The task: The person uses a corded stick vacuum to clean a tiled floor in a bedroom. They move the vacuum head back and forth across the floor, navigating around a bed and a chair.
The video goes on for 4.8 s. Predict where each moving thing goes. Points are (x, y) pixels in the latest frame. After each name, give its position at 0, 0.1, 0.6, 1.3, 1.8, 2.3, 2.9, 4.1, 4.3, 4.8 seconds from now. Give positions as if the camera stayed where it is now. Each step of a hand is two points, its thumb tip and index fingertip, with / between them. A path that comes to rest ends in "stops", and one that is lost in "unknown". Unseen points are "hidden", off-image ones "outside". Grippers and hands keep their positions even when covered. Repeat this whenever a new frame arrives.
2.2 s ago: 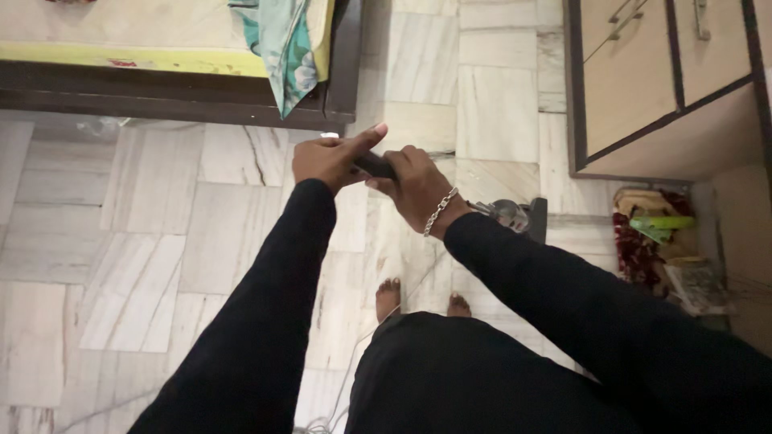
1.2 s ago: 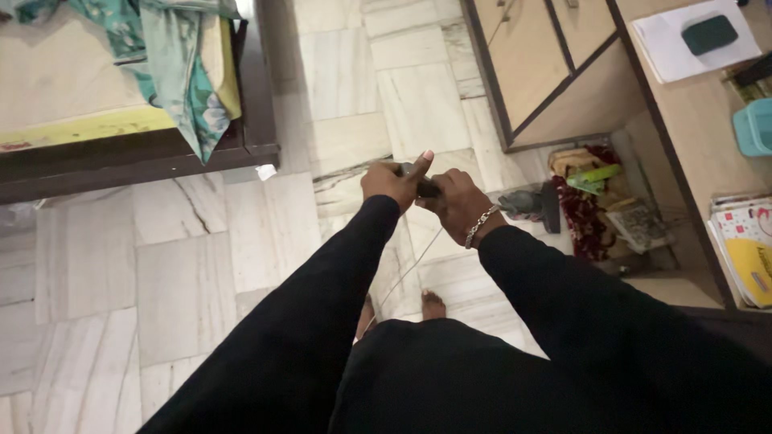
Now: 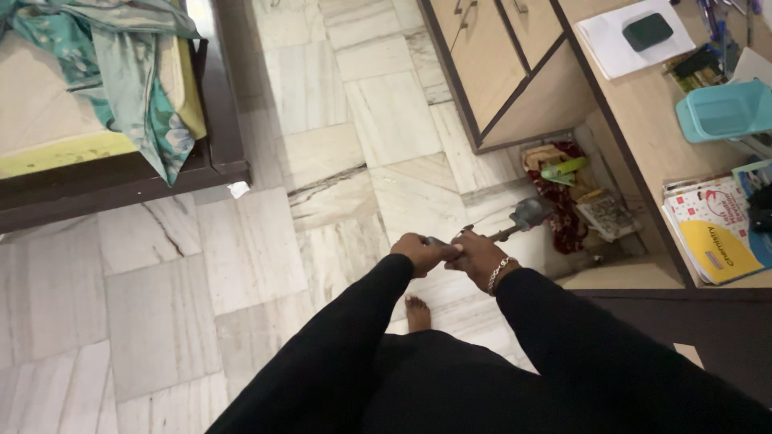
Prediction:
grey corded stick vacuum: (498, 235) (494, 241) (457, 247) (383, 258) (387, 261) (434, 259) (480, 252) (449, 267) (431, 278) (432, 321)
left hand: (457, 249)/(431, 257) (451, 249)/(435, 261) (379, 241)/(372, 259) (263, 246)/(274, 268) (272, 254)/(285, 268) (345, 265)/(351, 277) (432, 264)/(416, 283) (399, 304)/(366, 297) (384, 325)/(354, 311) (383, 369)/(351, 359)
right hand: (446, 265)/(453, 254) (444, 273)/(451, 263) (391, 283)/(399, 267) (275, 295)/(300, 286) (272, 296)/(301, 297) (346, 296)/(369, 291) (418, 284)/(430, 277) (411, 268)/(404, 272) (392, 279)/(383, 284) (380, 316)/(371, 330)

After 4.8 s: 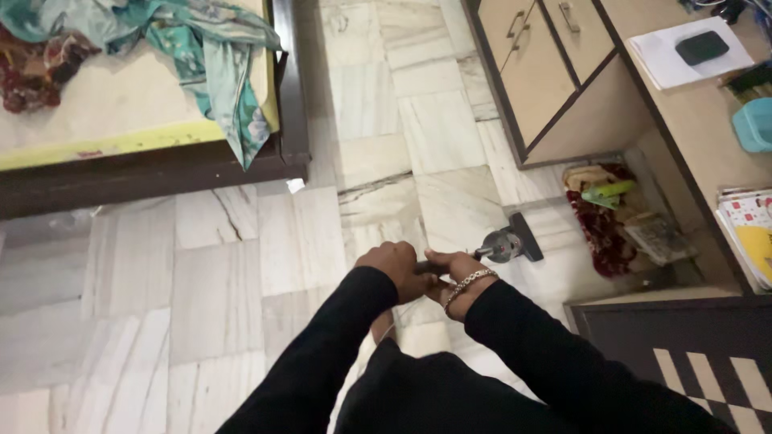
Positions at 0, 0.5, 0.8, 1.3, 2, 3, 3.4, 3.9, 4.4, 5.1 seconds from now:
grey corded stick vacuum: (479, 253) (554, 315) (573, 349) (597, 431) outside outside (715, 419) (670, 355) (633, 279) (576, 219)
left hand: (434, 283)/(405, 277) (503, 330)/(483, 351) (538, 366)/(525, 390) (605, 430)/(586, 431) outside outside outside outside/(744, 426) (687, 315)/(663, 319) (639, 246)/(612, 254)
right hand: (431, 251)/(421, 265) (480, 296)/(484, 306) (515, 339)/(527, 347) (573, 400)/(568, 416) outside outside (752, 427)/outside (706, 365)/(691, 388) (674, 296)/(653, 315) (610, 234)/(600, 246)

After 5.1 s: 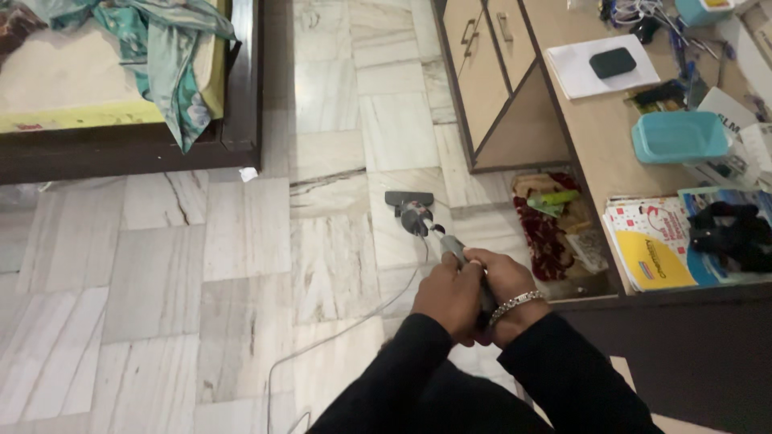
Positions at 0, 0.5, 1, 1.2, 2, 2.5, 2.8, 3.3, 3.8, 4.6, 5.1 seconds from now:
grey corded stick vacuum: (435, 230) (435, 195) (451, 144) (458, 126) (452, 68) (437, 29) (427, 4) outside outside outside outside
left hand: (475, 259)/(466, 267) (466, 222)/(458, 231) (477, 166)/(476, 181) (481, 141)/(478, 161) (473, 72)/(468, 94) (459, 30)/(455, 61) outside/(447, 30) outside/(431, 0) outside outside outside
right hand: (471, 248)/(462, 259) (460, 217)/(450, 226) (472, 159)/(464, 170) (476, 137)/(468, 147) (469, 82)/(461, 94) (457, 39)/(448, 49) (449, 15)/(442, 27) outside outside outside outside

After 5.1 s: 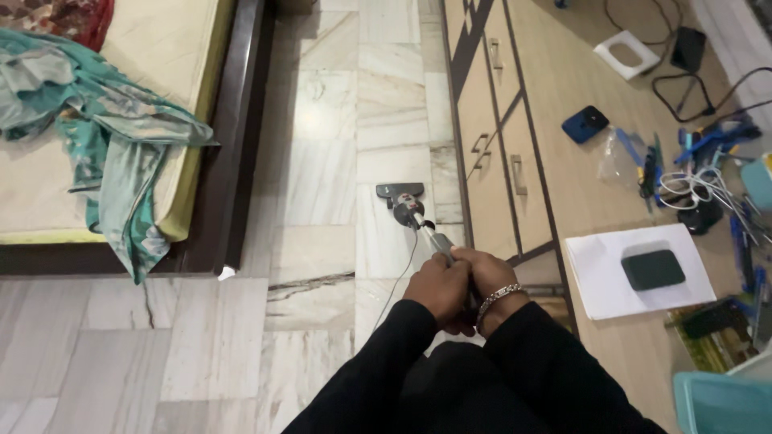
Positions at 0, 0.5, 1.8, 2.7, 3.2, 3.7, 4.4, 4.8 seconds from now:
grey corded stick vacuum: (426, 227) (424, 302) outside outside outside outside outside outside
left hand: (461, 260)/(453, 271) (461, 350)/(454, 355) outside outside outside outside outside outside
right hand: (459, 246)/(449, 262) (462, 326)/(452, 341) outside outside outside outside outside outside

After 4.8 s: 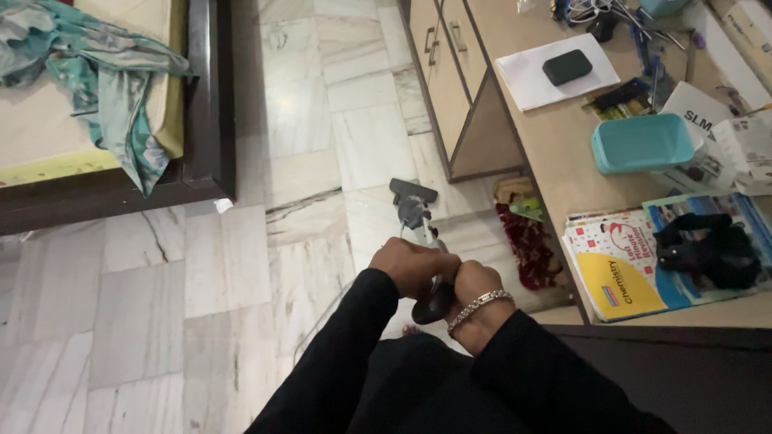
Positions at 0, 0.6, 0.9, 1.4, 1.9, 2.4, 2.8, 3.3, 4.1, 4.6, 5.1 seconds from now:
grey corded stick vacuum: (428, 233) (450, 193) (451, 177) (448, 141) (442, 114) (438, 104) (438, 101) (458, 116) (485, 112) (482, 76) (452, 53)
left hand: (454, 273)/(446, 279) (453, 249)/(473, 235) (463, 237)/(479, 222) (489, 172)/(477, 191) (487, 164)/(482, 171) (473, 165)/(476, 156) (476, 134)/(464, 142) (503, 172)/(503, 162) (543, 146)/(525, 168) (524, 89)/(517, 112) (492, 58)/(488, 83)
right hand: (460, 269)/(447, 263) (482, 223)/(469, 221) (483, 204)/(471, 208) (483, 173)/(481, 184) (466, 132)/(470, 141) (464, 117)/(466, 126) (460, 121)/(463, 132) (487, 144)/(487, 145) (525, 138)/(518, 147) (516, 79)/(519, 97) (487, 61)/(485, 74)

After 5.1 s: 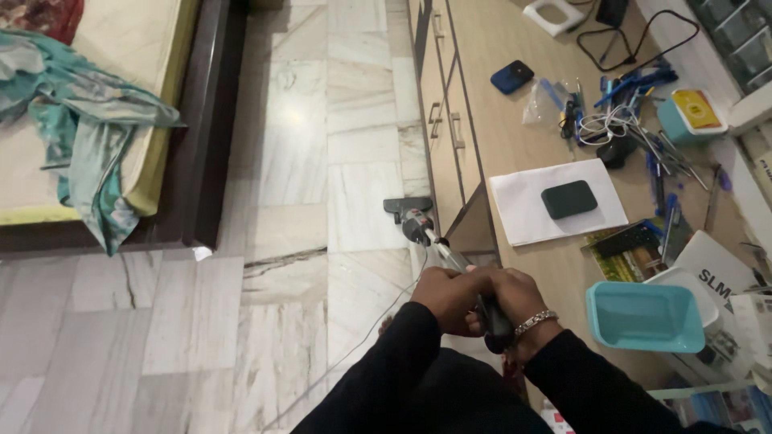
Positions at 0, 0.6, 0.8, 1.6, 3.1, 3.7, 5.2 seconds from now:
grey corded stick vacuum: (440, 247) (424, 189) (420, 177) (405, 122) (403, 22) outside outside
left hand: (488, 273)/(481, 294) (464, 219)/(462, 234) (458, 194)/(457, 217) (440, 141)/(439, 160) (429, 33)/(431, 53) (419, 3)/(423, 19) outside
right hand: (481, 268)/(479, 278) (452, 207)/(453, 220) (449, 192)/(455, 203) (427, 132)/(437, 144) (421, 30)/(420, 46) outside/(411, 15) outside

